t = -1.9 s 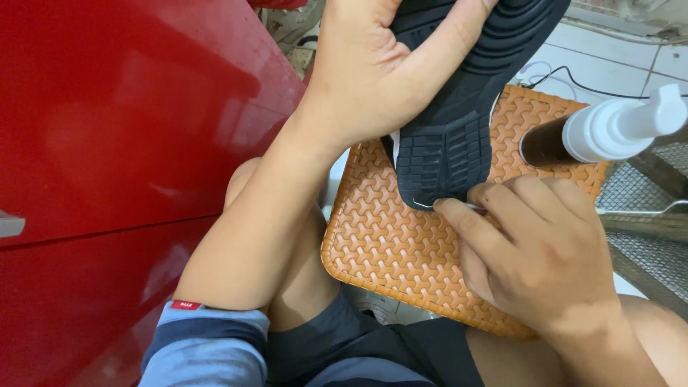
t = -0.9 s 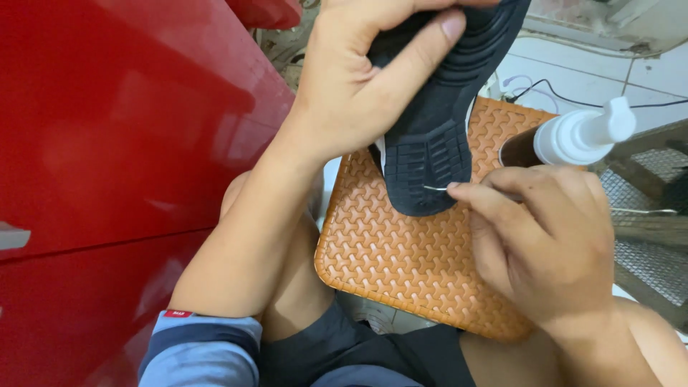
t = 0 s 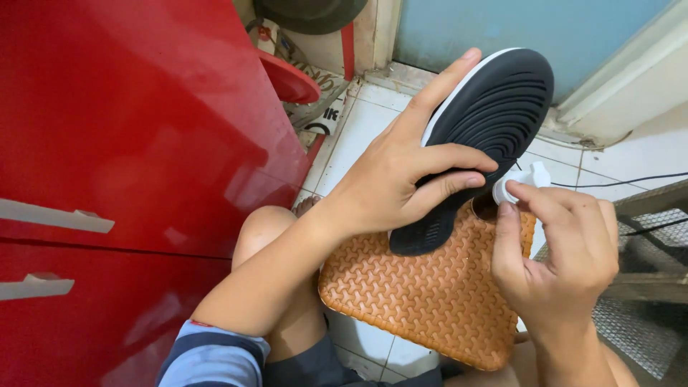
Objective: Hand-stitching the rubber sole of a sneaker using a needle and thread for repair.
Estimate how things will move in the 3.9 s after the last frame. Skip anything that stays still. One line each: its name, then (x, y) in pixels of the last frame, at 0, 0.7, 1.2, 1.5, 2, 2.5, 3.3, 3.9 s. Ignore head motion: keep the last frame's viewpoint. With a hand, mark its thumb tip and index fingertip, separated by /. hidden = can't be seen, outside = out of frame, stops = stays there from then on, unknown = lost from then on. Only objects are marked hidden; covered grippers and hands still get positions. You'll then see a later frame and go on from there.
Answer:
black and white sneaker: (475, 140) (489, 145) (470, 156) (476, 152) (478, 154) (455, 152) (373, 127) (386, 129)
thin metal hooked needle tool: (520, 172) (500, 199) (486, 216) (489, 215) (487, 218) (469, 221) (458, 240) (464, 244)
left hand: (483, 176)/(490, 174) (496, 179)/(489, 167) (414, 153)/(397, 155) (394, 154)/(371, 162) (393, 178)/(359, 170) (440, 190)/(421, 130) (340, 119)/(381, 104) (362, 130)/(384, 109)
right hand: (515, 196)/(513, 188) (443, 225)/(489, 191) (423, 226)/(481, 193) (426, 225)/(484, 192) (423, 227)/(480, 195) (426, 230)/(461, 191) (412, 260)/(440, 213) (438, 253)/(450, 224)

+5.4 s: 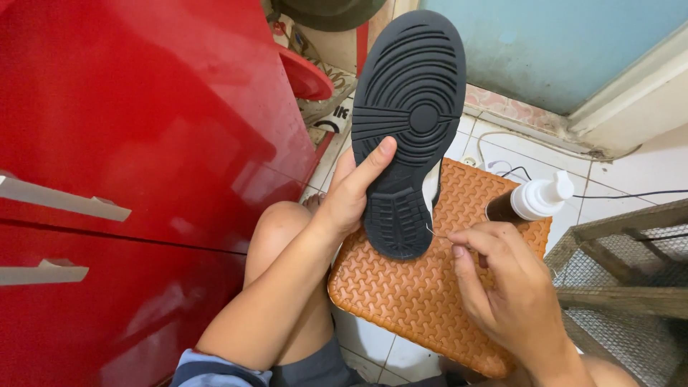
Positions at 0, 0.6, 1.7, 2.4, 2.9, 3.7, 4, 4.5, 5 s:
thin metal hooked needle tool: (451, 240) (446, 224) (433, 227) (441, 221) (443, 219) (441, 219) (443, 220) (478, 246) (447, 219)
left hand: (390, 141)/(410, 129) (396, 144)/(414, 134) (401, 147)/(417, 139) (407, 150)/(414, 136) stops
right hand: (460, 250)/(453, 235) (463, 241)/(454, 222) (455, 245)/(441, 225) (465, 241)/(448, 221) (463, 240)/(447, 220) (464, 237)/(448, 220) (464, 237)/(446, 221) (460, 236)/(446, 224) (467, 236)/(451, 221)

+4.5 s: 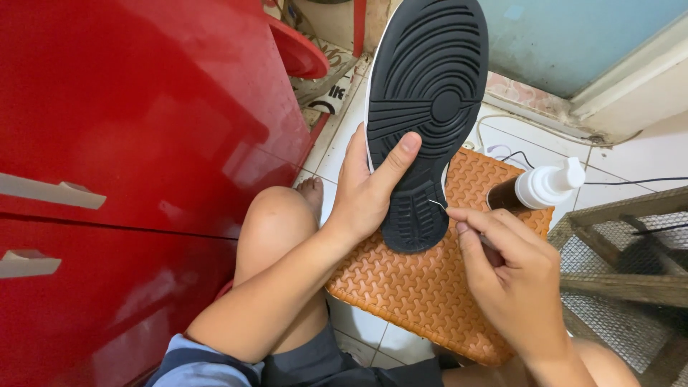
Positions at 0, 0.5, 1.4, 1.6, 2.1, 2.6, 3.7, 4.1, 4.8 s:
thin metal hooked needle tool: (482, 238) (450, 209) (490, 242) (489, 240) (446, 209) (449, 209) (447, 208) (484, 237) (480, 234)

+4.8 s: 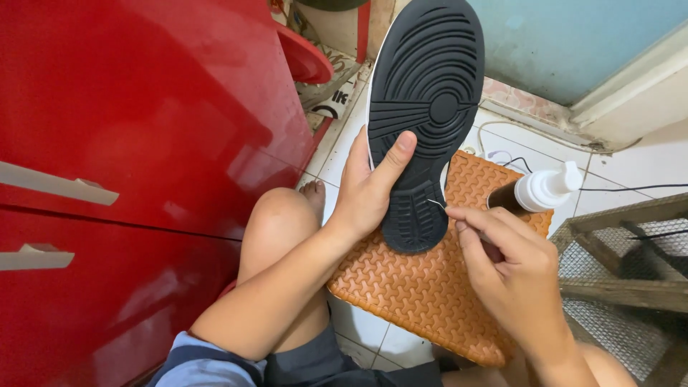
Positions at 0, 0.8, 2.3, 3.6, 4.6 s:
black and white sneaker: (424, 124) (421, 121) (439, 129) (444, 130) (445, 131)
thin metal hooked needle tool: (479, 234) (447, 205) (435, 223) (434, 221) (433, 226)
left hand: (408, 135)/(413, 113) (406, 131)/(414, 108) (423, 144)/(420, 125) (438, 147)/(424, 125) (435, 150)/(421, 126)
right hand: (464, 225)/(446, 212) (467, 222)/(450, 207) (447, 214)/(437, 202) (437, 214)/(436, 204) (443, 217)/(437, 204)

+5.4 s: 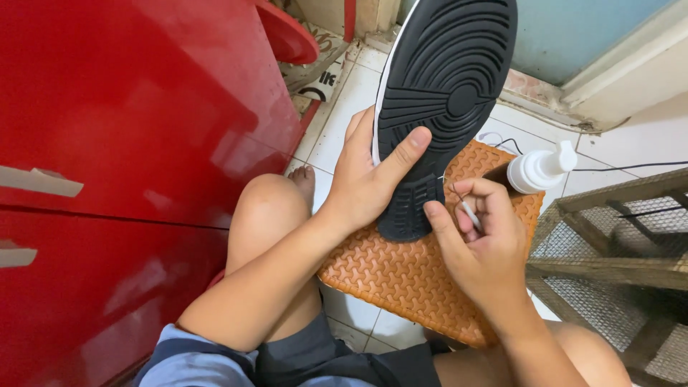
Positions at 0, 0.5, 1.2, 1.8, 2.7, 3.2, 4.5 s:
black and white sneaker: (436, 114) (433, 113) (441, 120) (429, 112) (418, 104) (419, 105) (412, 104)
thin metal hooked needle tool: (471, 214) (466, 214) (465, 217) (473, 215) (480, 216) (484, 219) (452, 182)
left hand: (426, 133)/(406, 101) (422, 131)/(402, 100) (428, 143)/(415, 115) (413, 130)/(405, 106) (404, 116)/(412, 99) (405, 117)/(413, 102) (427, 144)/(379, 110)
right hand: (435, 203)/(456, 187) (444, 191)/(447, 179) (439, 195)/(451, 181) (455, 193)/(444, 185) (466, 219)/(457, 220) (462, 209)/(460, 202) (471, 201)/(458, 182)

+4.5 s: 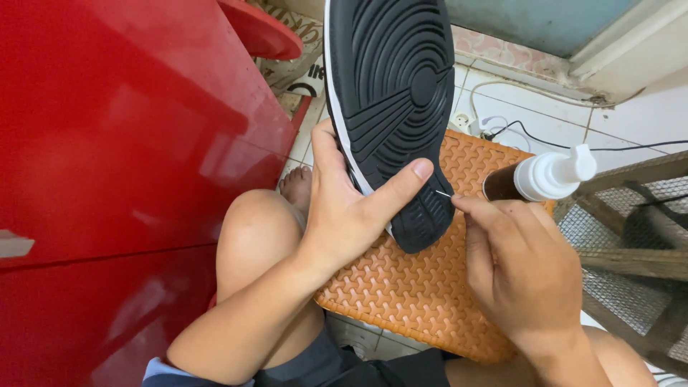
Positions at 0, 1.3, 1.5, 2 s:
thin metal hooked needle tool: (451, 198) (444, 202) (443, 203) (479, 229)
right hand: (475, 218)/(459, 198) (468, 225)/(448, 204) stops

